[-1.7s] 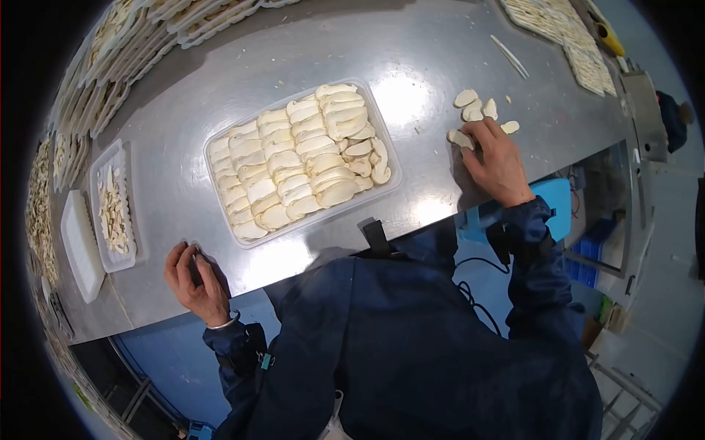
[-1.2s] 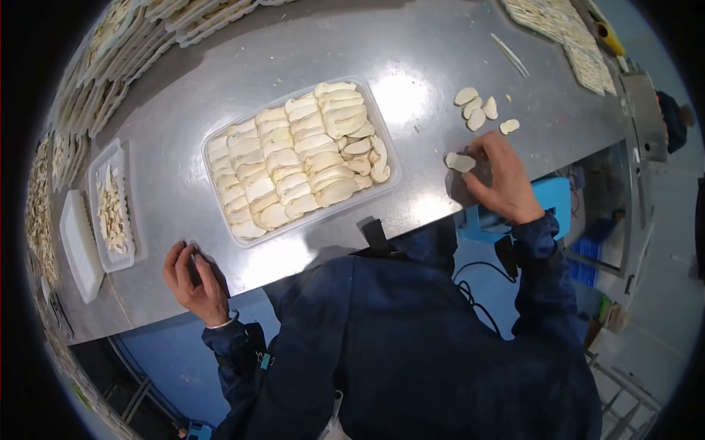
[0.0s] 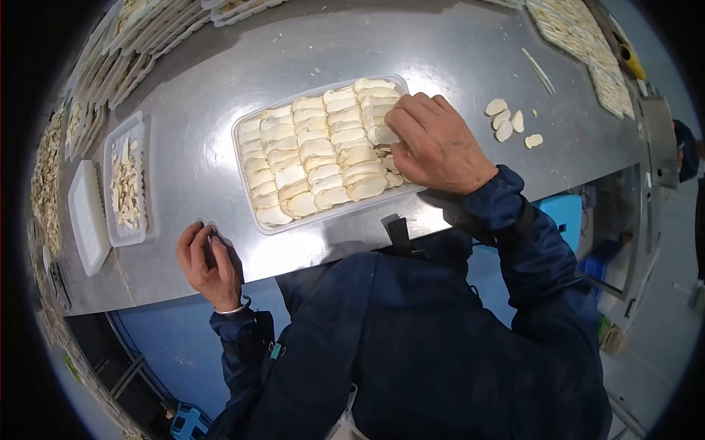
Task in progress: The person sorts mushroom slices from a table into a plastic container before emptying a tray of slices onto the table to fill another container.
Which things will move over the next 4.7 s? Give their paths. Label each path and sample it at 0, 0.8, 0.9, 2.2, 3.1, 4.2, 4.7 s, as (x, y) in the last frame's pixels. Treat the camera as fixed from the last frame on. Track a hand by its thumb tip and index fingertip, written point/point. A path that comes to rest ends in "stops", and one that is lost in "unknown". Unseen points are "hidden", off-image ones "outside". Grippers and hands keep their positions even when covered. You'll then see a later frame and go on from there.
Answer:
oval mushroom slice: (496, 107) (490, 111) (491, 113) (429, 133) (391, 146) hidden hidden
oval mushroom slice: (534, 141) (534, 141) (534, 141) (534, 141) hidden (393, 159) (390, 153)
right hand: (402, 145)/(400, 127) (499, 112)/(488, 107) (501, 112)/(492, 109) (451, 142)/(453, 125) (503, 127)/(503, 110) (419, 167)/(420, 153) (416, 161)/(416, 146)

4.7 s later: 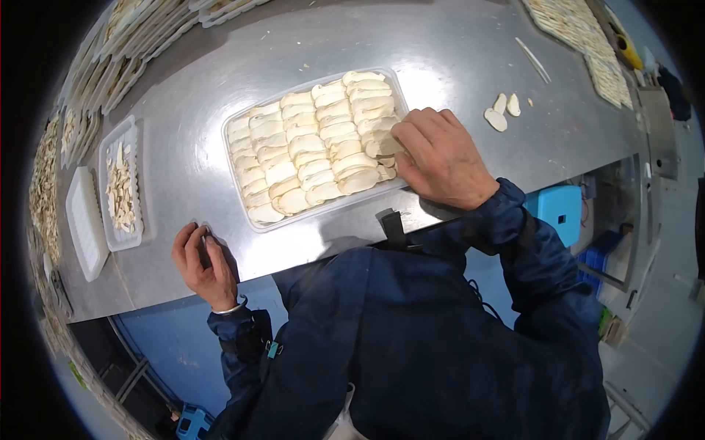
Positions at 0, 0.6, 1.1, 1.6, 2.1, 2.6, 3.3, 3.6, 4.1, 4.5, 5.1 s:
narrow mushroom slice: (500, 103) (493, 104) (489, 105) (485, 103) (417, 148) (389, 157) (387, 158) (387, 158) hidden hidden hidden
oval mushroom slice: (496, 120) (496, 120) (496, 120) (496, 120) (496, 120) (496, 120) (496, 129) (491, 150) (397, 172) (393, 170) (398, 175)
left hand: (206, 239)/(202, 228) (206, 240)/(202, 228) (207, 239)/(203, 229) (207, 240)/(203, 229) (206, 238)/(203, 228) (207, 239)/(202, 228) (206, 239)/(202, 229) (207, 239)/(202, 229) (207, 238)/(203, 228) (207, 237)/(202, 227) (221, 243)/(215, 216)
right hand: (408, 154)/(407, 138) (511, 113)/(498, 100) (513, 110)/(506, 99) (497, 110)/(497, 99) (435, 157)/(439, 139) (408, 169)/(408, 148) (500, 138)/(505, 129) (495, 160)/(502, 146) (414, 180)/(411, 158) (414, 178)/(406, 149) (431, 79)/(420, 72)

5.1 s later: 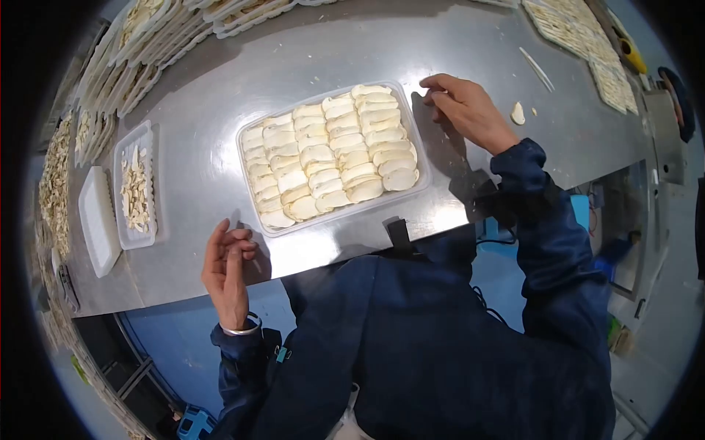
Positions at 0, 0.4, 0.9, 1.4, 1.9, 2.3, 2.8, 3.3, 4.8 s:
clear tray of neatly layered mushroom slices: (333, 157) (331, 159) (350, 155) (527, 79) (595, 110) (587, 102) (580, 74) stops
small teardrop mushroom slice: (518, 113) (518, 113) (518, 113) (518, 113) (518, 113) (518, 113) (518, 113) (518, 112) (145, 207)
left hand: (233, 245)/(228, 220) (248, 236)/(251, 213) (249, 226)/(252, 203) (241, 226)/(238, 201) (246, 231)/(242, 207) (247, 232)/(244, 208) (248, 234)/(244, 211) (251, 233)/(247, 208) (128, 210)/(149, 185)
right hand: (435, 91)/(425, 85) (388, 77)/(381, 86) (421, 98)/(410, 101) (590, 128)/(581, 122) (609, 156)/(605, 155) (597, 142)/(592, 142) (575, 98)/(568, 96) (518, 118)/(531, 114) (541, 107)/(545, 107)

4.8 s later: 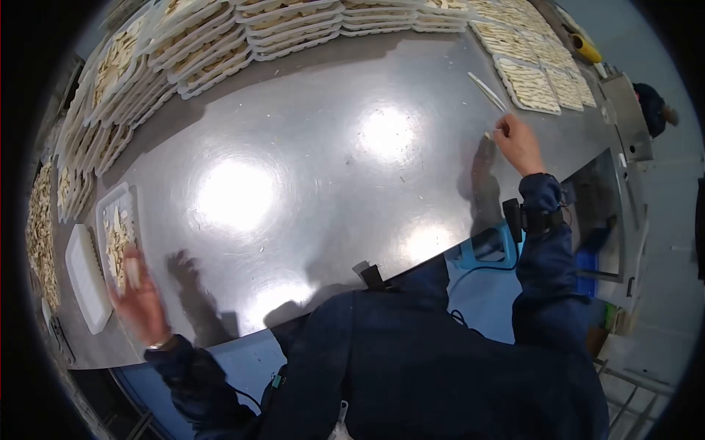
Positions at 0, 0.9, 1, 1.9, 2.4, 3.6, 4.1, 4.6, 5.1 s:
clear plastic tray: (443, 4) (443, 4) (443, 4) (443, 4) (443, 4) outside (520, 20) (321, 71) (271, 109)
clear plastic tray: hidden hidden hidden hidden hidden (450, 12) (508, 34) (322, 119) (277, 161)
left hand: (117, 272)/(134, 248) (240, 241)/(278, 247) (181, 246)/(211, 243) (237, 302)/(232, 291) (236, 299)/(231, 289) (231, 294)/(229, 287) (238, 301)/(233, 288) (136, 197)/(149, 168) (186, 153)/(195, 143)
right hand: (493, 130)/(497, 129) (339, 221)/(323, 201) (381, 189)/(369, 166) (469, 28)/(463, 29) (445, 16)/(443, 22) (462, 10)/(459, 14) (549, 70)/(545, 70) (428, 82)/(411, 79) (352, 99)/(351, 99)

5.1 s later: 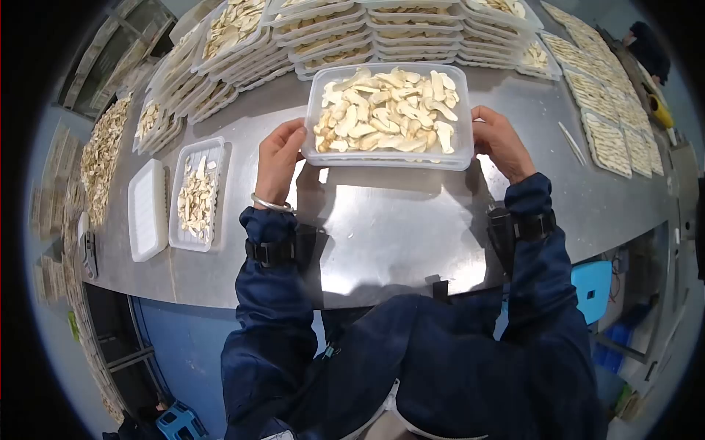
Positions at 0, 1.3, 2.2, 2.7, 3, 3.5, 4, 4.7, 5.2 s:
clear plastic tray: (388, 113) (372, 159) (382, 170) (382, 170) (382, 170) (382, 170) (382, 170) (384, 165) (385, 126)
clear plastic tray: (388, 161) (526, 111) (476, 39) (185, 140) (139, 203) (145, 202) (148, 209) stops
left hand: (301, 128)/(310, 121) (297, 160)/(297, 158) (346, 164)/(344, 129) (164, 179)/(169, 176) (117, 219)/(113, 216) (159, 206)/(149, 202) (177, 191)/(165, 179) (315, 180)/(315, 156) (323, 152)/(320, 130)
right hand: (464, 124)/(463, 124) (562, 163)/(568, 164) (550, 132)/(551, 112) (476, 167)/(469, 150) (501, 175)/(494, 168) (496, 170)/(490, 164) (498, 124)/(481, 99) (498, 170)/(479, 146) (528, 178)/(513, 160)

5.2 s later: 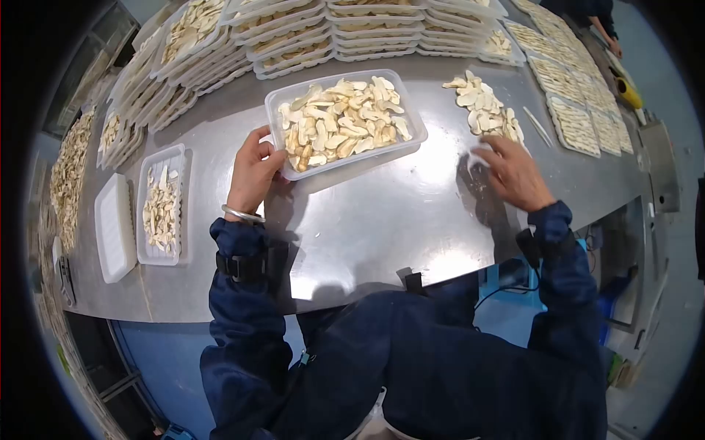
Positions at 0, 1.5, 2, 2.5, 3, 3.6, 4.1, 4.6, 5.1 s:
clear plastic tray: (345, 121) (356, 121) (353, 206) (367, 239) (374, 237) stops
long mushroom slice: hidden hidden hidden hidden (323, 190) (326, 187) (363, 185) (404, 184) (403, 188)
left hand: (283, 152)/(279, 129) (280, 131)/(276, 103) (255, 220)/(252, 202) (294, 241)/(280, 222) (315, 194)/(312, 188) (308, 192)/(302, 186) (395, 200)/(405, 189) (395, 214)/(391, 197) (393, 201)/(380, 192)
right hand: (495, 163)/(478, 146) (431, 110)/(436, 100) (464, 97)/(459, 90) (451, 105)/(444, 100) (429, 129)/(432, 134) (418, 163)/(428, 165) (426, 141)/(433, 146) (441, 120)/(448, 127) (460, 107)/(465, 114)

